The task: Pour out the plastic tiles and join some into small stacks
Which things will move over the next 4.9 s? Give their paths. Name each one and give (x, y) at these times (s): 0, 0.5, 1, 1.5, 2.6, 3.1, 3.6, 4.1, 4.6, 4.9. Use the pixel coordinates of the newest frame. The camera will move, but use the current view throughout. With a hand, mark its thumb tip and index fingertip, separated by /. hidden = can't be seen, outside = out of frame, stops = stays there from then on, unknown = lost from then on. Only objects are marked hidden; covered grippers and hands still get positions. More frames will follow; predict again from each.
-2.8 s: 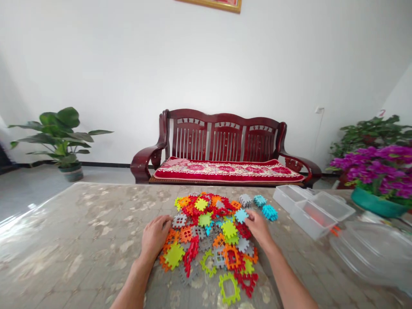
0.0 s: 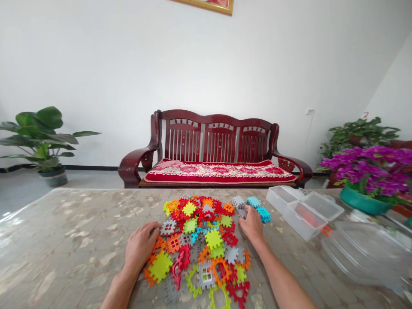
lime green solid square tile: (190, 226) (190, 226) (190, 226) (190, 226) (190, 226) (190, 226) (177, 229) (164, 233) (153, 229) (153, 228)
left hand: (157, 228)/(161, 228) (157, 229)/(161, 228) (157, 228)/(161, 228) (157, 229)/(161, 228) (167, 231)/(170, 222) (154, 230)/(161, 224) (160, 223)/(161, 215) (165, 227)/(164, 217) (148, 226)/(152, 221) (149, 226)/(152, 221)
right hand: (244, 218)/(244, 208) (250, 222)/(245, 217) (243, 221)/(245, 210) (241, 220)/(241, 213) (200, 218)/(204, 200) (187, 229)/(177, 223) (190, 206)/(192, 195) (178, 219)/(169, 211) (193, 216)/(195, 207) (199, 214)/(196, 204)

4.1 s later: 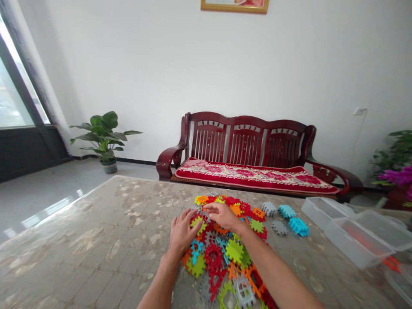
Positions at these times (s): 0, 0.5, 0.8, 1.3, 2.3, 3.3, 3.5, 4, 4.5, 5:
light blue solid square tile: hidden (223, 210) (222, 209) (242, 218) (267, 207) (286, 208) stops
lime green solid square tile: (198, 226) (189, 220) (189, 220) (189, 220) (190, 220) (190, 219) (190, 220) (191, 220) (188, 220) (185, 220)
left hand: (199, 220)/(197, 211) (185, 216)/(186, 212) (185, 216)/(186, 213) (185, 216)/(186, 213) (185, 216)/(186, 213) (185, 216)/(185, 213) (185, 216)/(186, 213) (186, 216)/(186, 213) (190, 217)/(187, 214) (181, 216)/(183, 212)
right hand: (211, 214)/(203, 206) (223, 214)/(224, 206) (229, 213)/(225, 203) (253, 219)/(241, 213) (269, 215)/(270, 201) (292, 213)/(294, 205) (289, 211)/(293, 205) (274, 208)/(269, 201) (239, 226)/(236, 222) (249, 224)/(244, 218)

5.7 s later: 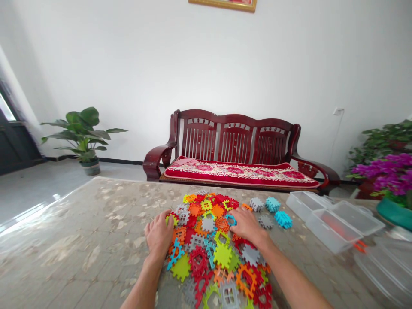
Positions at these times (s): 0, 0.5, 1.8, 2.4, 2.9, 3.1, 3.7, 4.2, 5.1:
lime green frame tile: hidden hidden hidden hidden hidden hidden (214, 214) (232, 212) (229, 204)
right hand: (234, 226)/(229, 216) (235, 223)/(229, 207) (264, 213)/(262, 207) (216, 215)/(211, 212) (218, 217)/(213, 215) (217, 218)/(213, 216) (219, 215)/(215, 211) (233, 216)/(236, 214) (228, 209)/(227, 204)

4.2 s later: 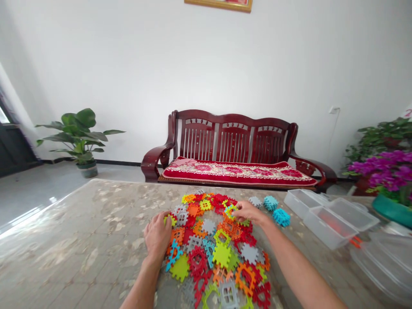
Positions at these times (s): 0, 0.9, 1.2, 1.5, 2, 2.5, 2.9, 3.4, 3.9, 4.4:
blue square frame tile: hidden (230, 221) (230, 221) (231, 221) (280, 210) (278, 212) (281, 216) stops
blue window tile: hidden hidden hidden hidden hidden hidden hidden hidden (213, 217) (225, 218)
left hand: (167, 217)/(170, 214) (168, 217)/(171, 214) (168, 217)/(171, 214) (168, 217)/(170, 214) (169, 217)/(171, 214) (169, 217)/(171, 214) (177, 220)/(173, 212) (172, 217)/(167, 210) stops
right hand: (232, 215)/(235, 213) (227, 208)/(226, 204) (235, 230)/(226, 214) (234, 229)/(225, 216) (279, 212)/(281, 206) (272, 214)/(275, 205) (212, 233)/(208, 219) (220, 217)/(216, 216) (217, 223)/(214, 223) (236, 221)/(230, 216)

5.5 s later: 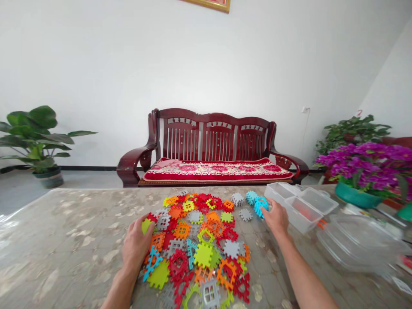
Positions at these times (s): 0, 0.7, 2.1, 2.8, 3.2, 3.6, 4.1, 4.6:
blue triangular tile: (153, 262) (153, 262) (151, 269) (206, 216) (228, 214) (229, 214) (258, 205) (260, 207)
right hand: (264, 207)/(267, 200) (199, 286)/(192, 238) (150, 281)/(148, 257) (204, 218)/(199, 216) (238, 218)/(230, 212) (236, 218)/(232, 213) (257, 207)/(256, 204) (266, 208)/(266, 205)

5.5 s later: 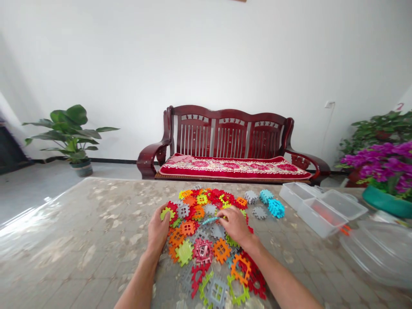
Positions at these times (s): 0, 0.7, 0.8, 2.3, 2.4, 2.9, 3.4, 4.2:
light blue cutout tile: (210, 221) (215, 228) (215, 227) (267, 195) stops
lime green solid square tile: (167, 215) (167, 214) (167, 214) (167, 214) (167, 214) (160, 214) (162, 216) (158, 218)
left hand: (168, 212)/(168, 205) (168, 212)/(167, 205) (168, 212)/(167, 205) (168, 211)/(168, 205) (168, 211)/(168, 205) (162, 212)/(160, 206) (164, 213)/(164, 205) outside/(223, 268)
right hand: (221, 219)/(216, 219) (221, 226)/(219, 223) (221, 226)/(220, 224) (278, 193)/(275, 193) (274, 192)/(270, 191) (252, 274)/(241, 226) (247, 242)/(241, 229) (238, 225)/(235, 217)

